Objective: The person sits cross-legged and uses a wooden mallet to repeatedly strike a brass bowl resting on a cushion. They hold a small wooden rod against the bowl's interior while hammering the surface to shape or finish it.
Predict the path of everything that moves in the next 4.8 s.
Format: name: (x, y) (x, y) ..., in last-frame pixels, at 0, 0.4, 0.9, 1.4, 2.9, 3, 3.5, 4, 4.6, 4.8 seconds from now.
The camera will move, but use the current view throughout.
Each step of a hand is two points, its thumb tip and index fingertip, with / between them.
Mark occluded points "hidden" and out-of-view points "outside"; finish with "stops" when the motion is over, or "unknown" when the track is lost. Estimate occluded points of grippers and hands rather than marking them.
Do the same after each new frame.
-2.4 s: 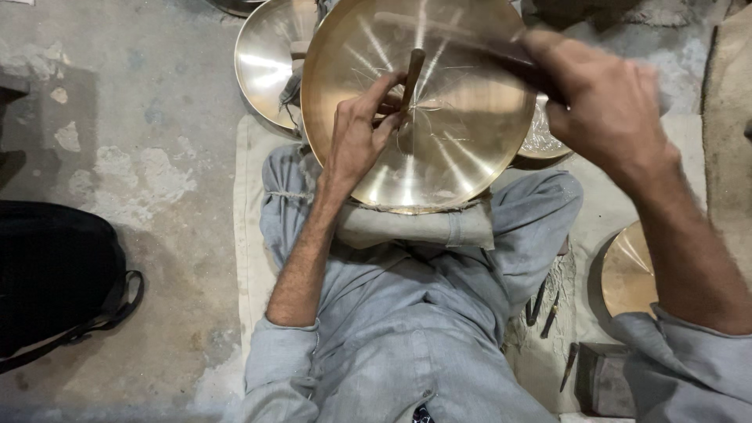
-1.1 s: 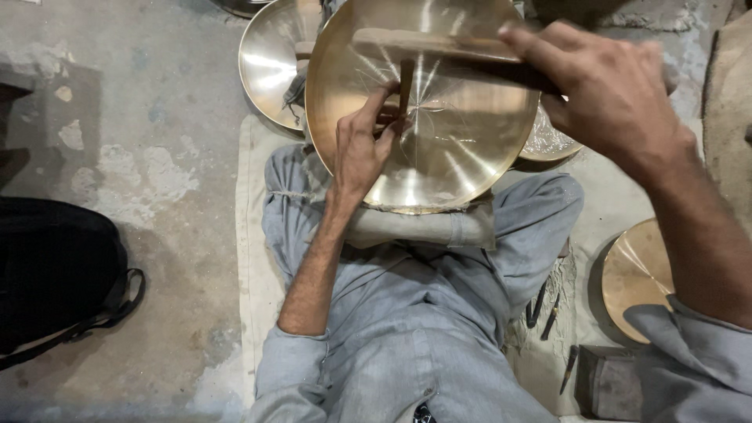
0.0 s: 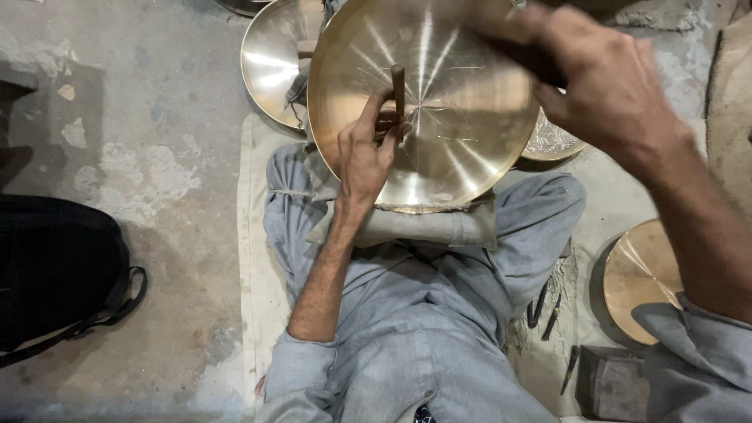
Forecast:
long wooden mallet: (523, 45) (525, 52) (524, 56) (527, 29) (499, 32) (504, 59) (509, 56) (469, 37) (475, 54) (476, 56)
small wooden rod (chisel): (399, 98) (397, 100) (400, 104) (396, 107) (392, 114) (391, 115) (389, 115) (393, 115) (394, 121) (393, 121)
left hand: (401, 122)/(397, 90) (399, 126)/(389, 89) (402, 128)/(395, 91) (410, 130)/(390, 98) (408, 134)/(391, 106) (405, 138)/(387, 108) (406, 136)/(387, 107) (407, 137)/(392, 110) stops
right hand: (537, 72)/(522, 27) (541, 59)/(528, 29) (553, 72)/(523, 34) (546, 63)/(530, 6) (529, 71)/outside (527, 59)/(489, 34) (520, 57)/(485, 36) (511, 68)/(491, 23) (523, 79)/(494, 26) (523, 67)/(492, 26)

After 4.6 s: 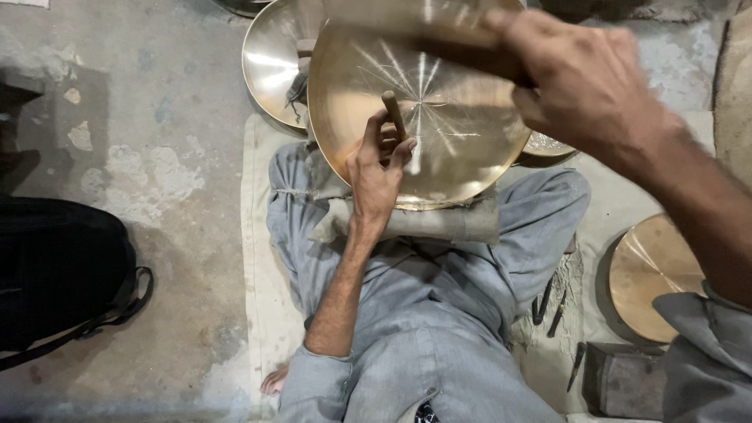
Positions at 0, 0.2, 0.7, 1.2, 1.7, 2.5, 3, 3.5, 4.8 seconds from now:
long wooden mallet: (476, 49) (476, 52) (501, 63) (484, 40) (503, 67) (467, 45) (498, 74) (503, 76) (587, 89)
small wooden rod (chisel): (396, 119) (395, 119) (396, 122) (398, 124) (396, 126) (401, 130) (400, 132) (402, 131) (286, 131)
left hand: (411, 140)/(394, 111) (413, 139)/(395, 111) (410, 145)/(393, 112) (415, 146)/(394, 113) (411, 147)/(394, 117) (411, 151)/(396, 119) (410, 153)/(392, 116) (411, 154)/(397, 118) (315, 139)/(282, 117)
right hand: (525, 74)/(494, 21) (524, 61)/(493, 21) (511, 61)/(492, 32) (536, 58)/(505, 9) (510, 59)/(486, 49) (514, 83)/(480, 15) (520, 70)/(486, 46) (523, 88)/(482, 62) (543, 147)/(560, 134)

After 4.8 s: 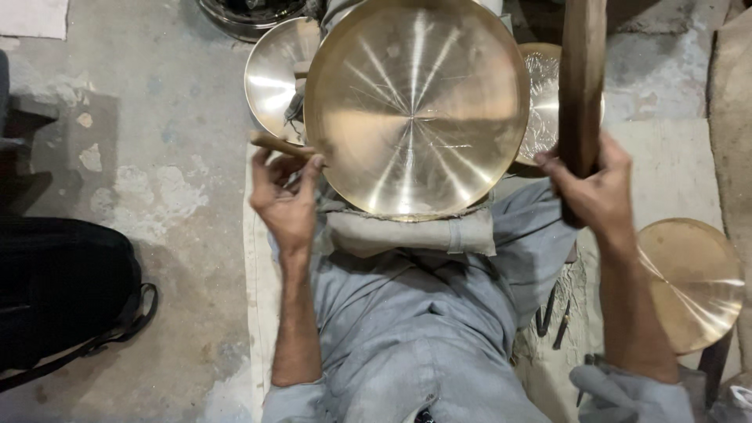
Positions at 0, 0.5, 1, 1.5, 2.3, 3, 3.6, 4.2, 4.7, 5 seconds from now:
long wooden mallet: (580, 100) (561, 82) (572, 155) (607, 99) (555, 35) (465, 51) (456, 48) (474, 40) (470, 62) (479, 49)
small wooden rod (chisel): (288, 148) (304, 126) (379, 87) (390, 77) (399, 84) (398, 81) (399, 83) (405, 90) stops
left hand: (316, 155)/(284, 135) (331, 144)/(297, 114) (395, 113)/(371, 69) (406, 101)/(386, 62) (412, 106)/(394, 71) (413, 105)/(396, 71) (415, 109)/(397, 73) (416, 114)/(403, 77) stops
right hand: (540, 158)/(557, 144) (512, 142)/(531, 134) (520, 188)/(534, 187) (555, 187)/(598, 146) (544, 91)/(584, 28) (505, 95)/(513, 46) (491, 97)/(500, 52) (505, 90)/(522, 45) (510, 116)/(518, 68) (509, 107)/(529, 59)

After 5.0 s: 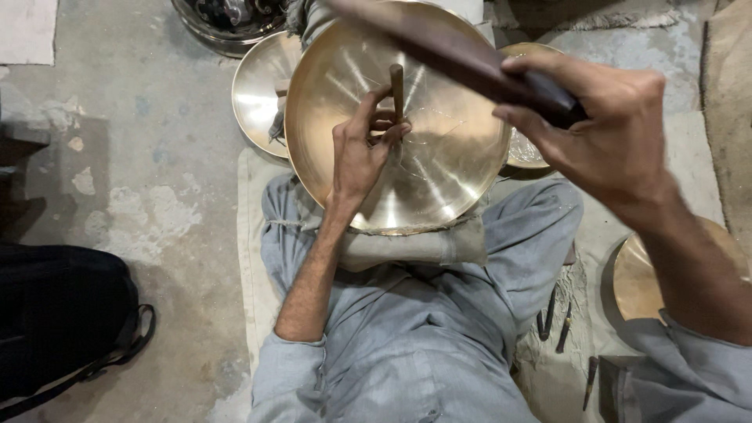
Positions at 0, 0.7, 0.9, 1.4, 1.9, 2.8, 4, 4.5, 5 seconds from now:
long wooden mallet: (464, 56) (518, 54) (484, 61) (470, 82) (525, 89) (513, 125) (482, 124) (527, 114) (539, 119)
small wooden rod (chisel): (398, 98) (406, 101) (406, 100) (413, 107) (416, 112) (422, 120) (429, 128) (430, 132) (432, 134)
left hand: (407, 124)/(395, 84) (411, 128)/(400, 88) (409, 130)/(400, 88) (411, 134)/(409, 95) (411, 142)/(412, 101) (409, 149)/(418, 108) (408, 155)/(427, 116) (408, 155)/(429, 118) (407, 160)/(429, 125)
right hand: (497, 113)/(515, 64) (522, 109)/(547, 64) (516, 117)/(535, 69) (511, 131)/(523, 88) (530, 127)/(555, 88) (528, 150)/(548, 116) (516, 186)/(544, 154) (515, 189)/(547, 157) (516, 191)/(549, 162)

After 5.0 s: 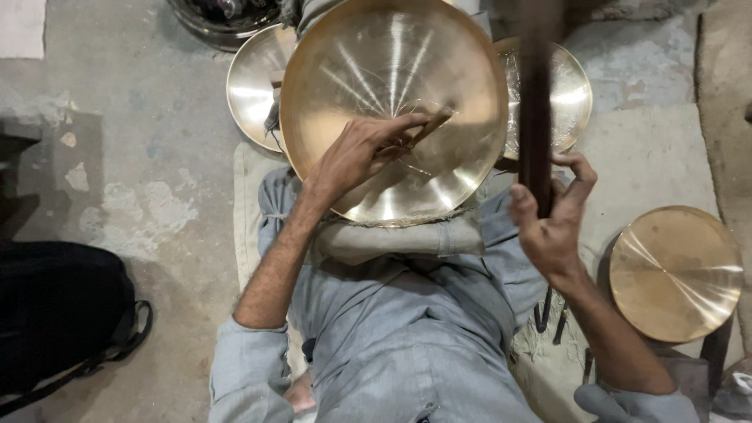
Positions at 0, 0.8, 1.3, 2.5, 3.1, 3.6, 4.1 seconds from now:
long wooden mallet: (536, 112) (498, 124) (530, 95) (562, 106) (504, 145) (540, 152) (565, 126)
left hand: (404, 155)/(426, 119) (405, 155)/(430, 119) (405, 157)/(425, 119) (405, 158)/(433, 125) (406, 155)/(434, 132) stops
right hand: (513, 184)/(546, 154) (528, 171)/(537, 122) (515, 173)/(546, 124) (519, 175)/(545, 126) (518, 179)/(535, 130) (521, 179)/(538, 136) (525, 185)/(542, 142)

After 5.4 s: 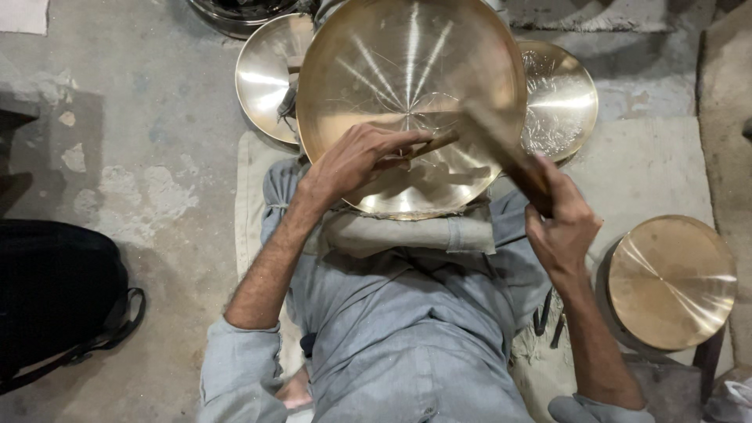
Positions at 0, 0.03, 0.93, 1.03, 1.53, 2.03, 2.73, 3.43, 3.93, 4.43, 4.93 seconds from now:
long wooden mallet: (515, 162) (530, 164) (514, 162) (554, 146) (556, 146) (541, 155) (561, 136) (588, 81) (567, 115) (552, 124) (567, 109)
small wooden rod (chisel): (434, 145) (434, 144) (431, 147) (430, 148) (425, 149) (424, 148) (322, 109) (347, 98) (419, 73) (439, 87) (439, 91)
left hand: (407, 165)/(431, 134) (407, 165)/(431, 134) (405, 166)/(427, 139) (405, 167)/(429, 137) (401, 168)/(424, 141) (403, 170)/(421, 141) (341, 129)/(319, 94) (364, 127)/(341, 80) (412, 106)/(416, 68) (416, 110)/(439, 74) (415, 113)/(439, 84)
right hand: (530, 202)/(541, 159) (531, 200)/(544, 160) (527, 199)/(540, 159) (523, 201)/(544, 157) (526, 205)/(545, 162) (528, 203)/(543, 159) (517, 180)/(533, 167) (532, 114)/(569, 85) (500, 193)/(509, 175) (542, 179)/(572, 132) (555, 163)/(582, 118)

